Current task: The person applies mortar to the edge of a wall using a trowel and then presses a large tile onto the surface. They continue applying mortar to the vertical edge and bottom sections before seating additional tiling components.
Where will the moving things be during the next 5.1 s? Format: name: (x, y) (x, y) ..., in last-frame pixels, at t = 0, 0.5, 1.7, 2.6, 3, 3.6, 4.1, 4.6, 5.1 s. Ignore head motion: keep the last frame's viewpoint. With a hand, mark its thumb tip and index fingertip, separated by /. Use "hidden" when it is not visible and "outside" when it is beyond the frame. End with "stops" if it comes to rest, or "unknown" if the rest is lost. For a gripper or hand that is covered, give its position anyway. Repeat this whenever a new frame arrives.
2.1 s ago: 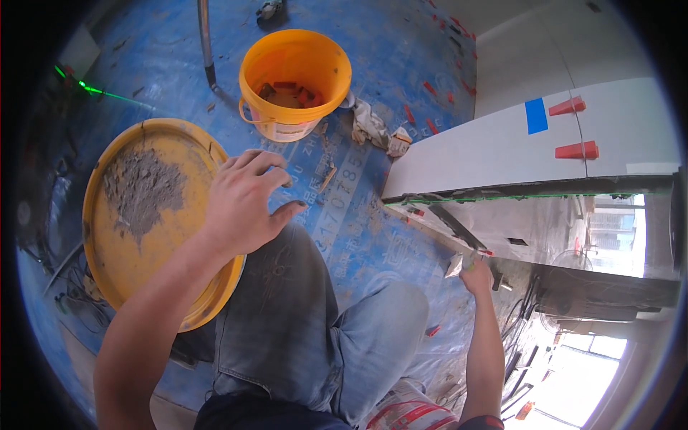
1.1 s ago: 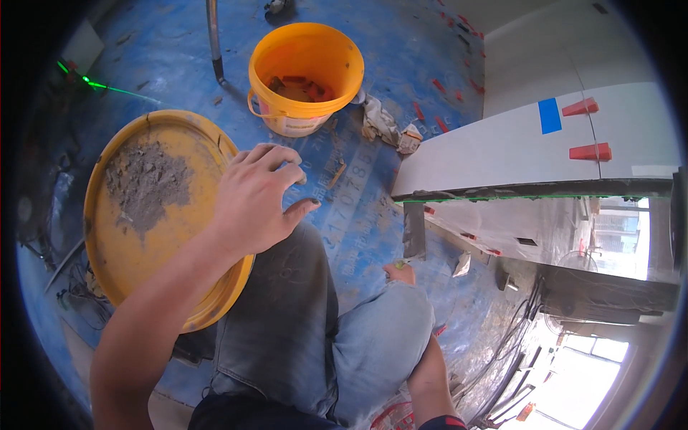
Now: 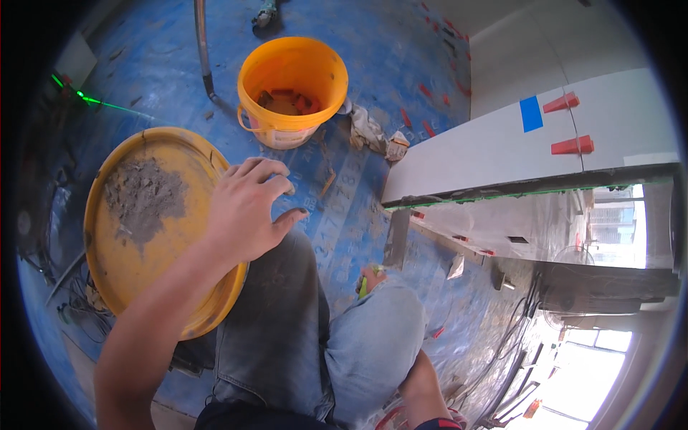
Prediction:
trowel with green handle: (394, 246) (399, 242) (466, 247) (548, 271) (566, 268) (569, 218) (577, 213) (594, 243) hidden
left hand: (296, 212)/(286, 191) (296, 213)/(285, 192) (297, 216)/(287, 196) (299, 213)/(288, 190) (295, 213)/(285, 192) (294, 212)/(281, 189) (291, 211)/(279, 191) (302, 203)/(290, 174) (288, 208)/(286, 180)
right hand: (365, 271)/(365, 277) (372, 278)/(383, 279) (431, 283)/(432, 290) (500, 323)/(500, 321) (507, 289)/(499, 298) (518, 215)/(506, 217) (526, 192)/(513, 203) (538, 210)/(528, 217) unknown

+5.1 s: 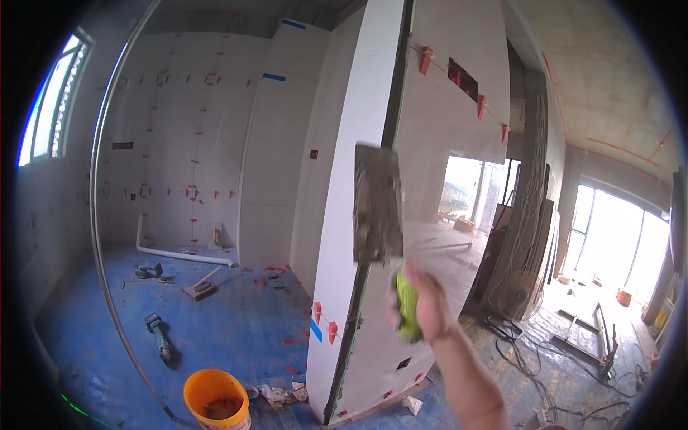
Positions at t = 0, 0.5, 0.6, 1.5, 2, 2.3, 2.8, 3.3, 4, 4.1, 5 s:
trowel with green handle: (382, 226) (369, 275) (364, 312) (343, 401) (348, 364) (347, 386) (344, 373) (335, 365) (338, 377) (335, 388) outside
right hand: (411, 262)/(396, 286) (395, 292)/(386, 316) (390, 333)/(380, 355) (359, 421)/outside (368, 386)/(363, 405) (365, 408)/(363, 425) (363, 398)/(359, 415) (345, 394)/(343, 407) (353, 401)/(349, 417) (351, 410)/(349, 426) outside

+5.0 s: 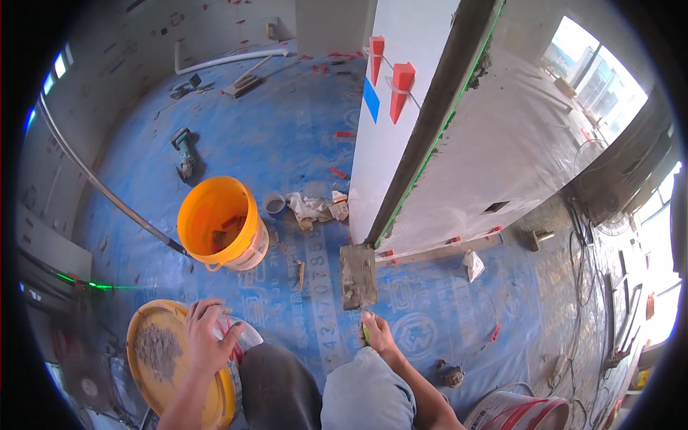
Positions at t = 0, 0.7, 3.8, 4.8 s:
trowel with green handle: (359, 286) (360, 306) hidden (381, 301)
left hand: (241, 326)/(224, 313) (239, 325)/(224, 310) (248, 316)/(234, 295) (250, 342)/(239, 330)

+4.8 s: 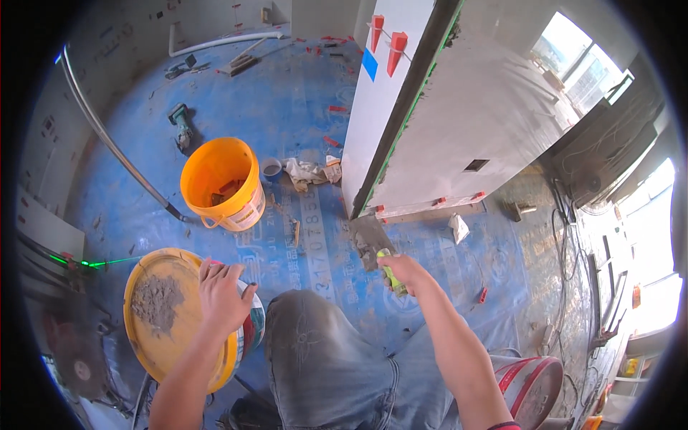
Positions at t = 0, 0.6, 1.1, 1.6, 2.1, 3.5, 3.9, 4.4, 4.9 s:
trowel with green handle: (375, 249) (379, 237) (438, 200) (430, 198) (459, 89) (415, 174) (387, 242) (383, 246) (380, 230)
right hand: (379, 260)/(380, 267) (383, 244)/(384, 255) (460, 203)/(456, 219) (432, 264)/(434, 261) (461, 168)/(462, 168) (380, 239)/(389, 246) (385, 281)/(390, 287) (379, 282)/(389, 280) (381, 267)/(388, 265)

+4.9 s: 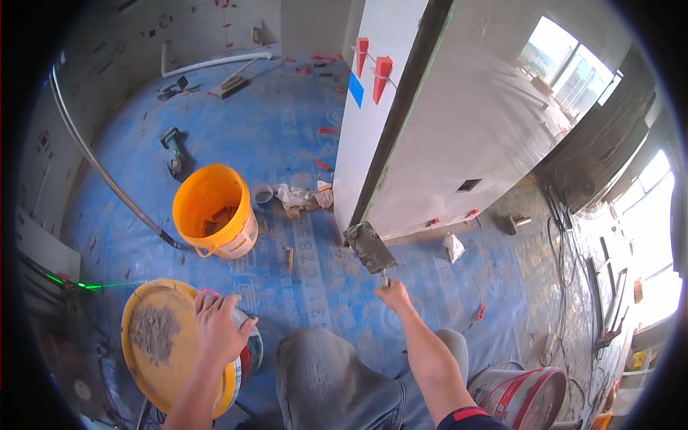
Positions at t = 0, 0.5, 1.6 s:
trowel with green handle: (373, 254) (401, 188) (375, 263)
right hand: (375, 290)/(383, 288) (393, 255)/(396, 254) (377, 298)/(383, 299)

